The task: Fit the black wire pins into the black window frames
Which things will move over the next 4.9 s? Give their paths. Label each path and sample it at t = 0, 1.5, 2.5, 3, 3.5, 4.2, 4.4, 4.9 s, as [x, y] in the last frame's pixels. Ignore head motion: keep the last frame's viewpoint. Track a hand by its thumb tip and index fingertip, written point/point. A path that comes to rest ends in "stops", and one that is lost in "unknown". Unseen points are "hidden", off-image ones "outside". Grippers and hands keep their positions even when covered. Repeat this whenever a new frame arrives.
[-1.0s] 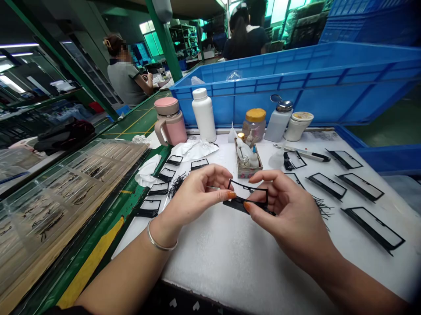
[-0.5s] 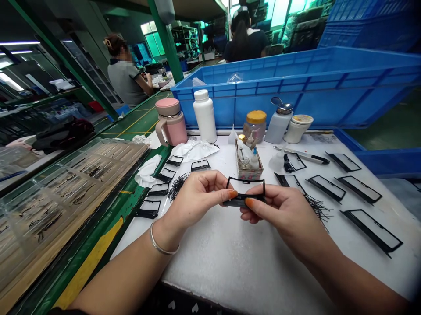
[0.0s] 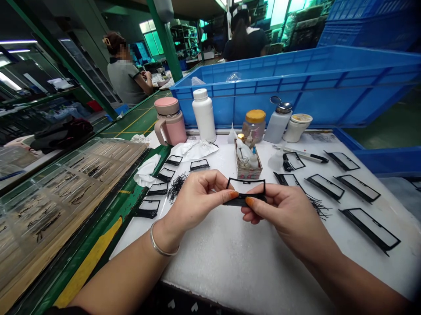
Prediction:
black window frame: [245, 192] [244, 197] [245, 195] [244, 195] [242, 189] [244, 181] [244, 183] [242, 188]
left hand: [242, 194]/[228, 194] [244, 200]/[245, 182] [241, 198]/[243, 180] [243, 198]/[243, 179] [231, 184]/[238, 173] [221, 168]/[224, 185] [223, 170]/[227, 189] [230, 176]/[226, 198]
right hand: [243, 197]/[240, 199] [253, 191]/[252, 212] [253, 190]/[249, 208] [253, 189]/[251, 208] [258, 184]/[254, 197] [250, 184]/[253, 202] [250, 187]/[256, 205] [248, 189]/[256, 207]

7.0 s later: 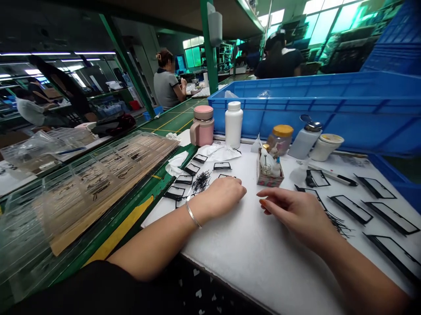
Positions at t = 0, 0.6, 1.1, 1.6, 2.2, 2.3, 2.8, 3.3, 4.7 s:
black window frame: hidden [279, 210] [279, 210] [278, 209] [277, 208] [274, 208] [271, 191] [274, 192] [278, 184]
left hand: [237, 196]/[236, 200] [233, 195]/[235, 200] [290, 239]/[283, 253] [287, 216]/[299, 220] [267, 183]/[272, 176] [266, 183]/[270, 181] [268, 186]/[272, 184] [270, 194]/[275, 195] [263, 187]/[268, 190]
right hand: [265, 200]/[258, 198] [273, 194]/[267, 194] unknown

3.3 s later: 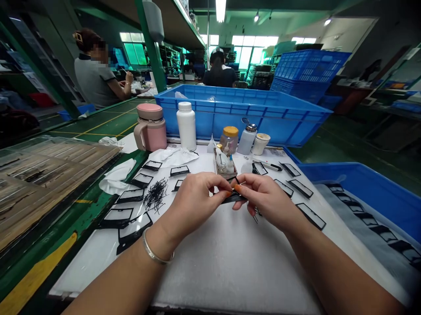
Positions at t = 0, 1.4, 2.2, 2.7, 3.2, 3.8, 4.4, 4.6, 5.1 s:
black window frame: [232, 191] [234, 182] [238, 182] [237, 182] [236, 184] [246, 174] [271, 166] [270, 167] [249, 171]
left hand: [228, 191]/[233, 192] [221, 186]/[226, 188] [228, 184]/[222, 169] [232, 184]/[225, 184] [233, 186]/[225, 185] [226, 169]/[220, 163] [243, 210]/[248, 208] [242, 208]/[243, 212] [225, 181]/[229, 177]
right hand: [233, 185]/[231, 190] [233, 187]/[232, 181] [234, 187]/[236, 182] [234, 187]/[234, 182] [232, 188]/[234, 185] [245, 170]/[242, 178] [267, 159]/[259, 167] [263, 162]/[255, 170] [244, 173]/[237, 172]

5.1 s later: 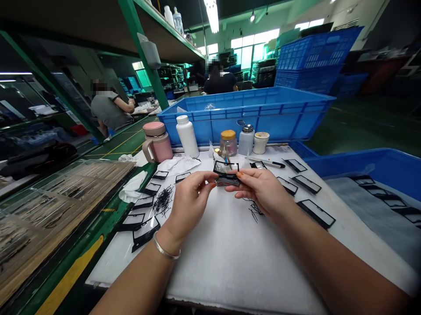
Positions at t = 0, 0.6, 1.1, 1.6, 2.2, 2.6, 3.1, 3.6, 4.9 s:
black window frame: [226, 172] [215, 182] [213, 183] [213, 187] [210, 184] [208, 185] [208, 184] [207, 184] [206, 216]
left hand: [216, 183]/[219, 179] [218, 186]/[222, 188] [218, 186]/[221, 190] [217, 186]/[218, 189] [214, 183]/[211, 168] [215, 182]/[211, 167] [215, 182]/[211, 167] [213, 182]/[210, 168] [195, 168]/[191, 157]
right hand: [234, 174]/[227, 174] [223, 182]/[217, 184] [223, 183]/[217, 184] [218, 186]/[211, 185] [221, 183]/[216, 183] [220, 184]/[212, 185] [220, 184]/[212, 185] [221, 188]/[210, 183] [216, 208]/[217, 213]

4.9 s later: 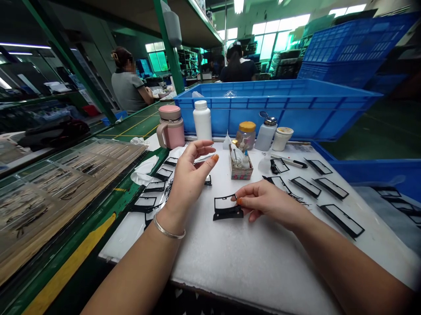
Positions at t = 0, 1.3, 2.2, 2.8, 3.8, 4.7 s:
black window frame: [228, 207] [208, 211] stops
black window frame: [278, 184] [274, 184] [262, 182] [281, 162] [281, 167] [247, 179]
left hand: [218, 156]/[213, 144] [230, 168]/[231, 158] [245, 187]/[248, 178] [252, 198]/[256, 199] [262, 200]/[266, 206] [239, 179]/[237, 184]
right hand: [235, 201]/[235, 207] [275, 183]/[280, 179] [263, 183]/[266, 184] [280, 157]/[282, 162] [275, 159]/[274, 164] [245, 178]/[242, 182]

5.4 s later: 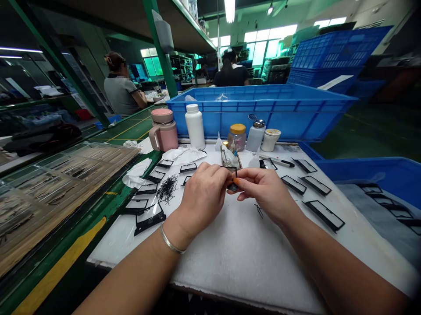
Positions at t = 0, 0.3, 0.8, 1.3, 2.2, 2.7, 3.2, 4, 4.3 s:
black window frame: [232, 179] [230, 178] [226, 172] [225, 173] [223, 174] [232, 171] [230, 174] stops
left hand: [229, 179]/[227, 182] [229, 178]/[228, 180] [226, 172]/[218, 156] [225, 171]/[218, 158] [224, 173]/[219, 158] [178, 155]/[180, 155] [168, 191]/[175, 192] [172, 168]/[176, 166] [210, 163]/[210, 161]
right hand: [233, 180]/[229, 182] [232, 183]/[228, 182] [234, 177]/[231, 175] [231, 179]/[229, 177] [230, 180]/[228, 178] [236, 177]/[238, 177] [233, 178]/[235, 176] stops

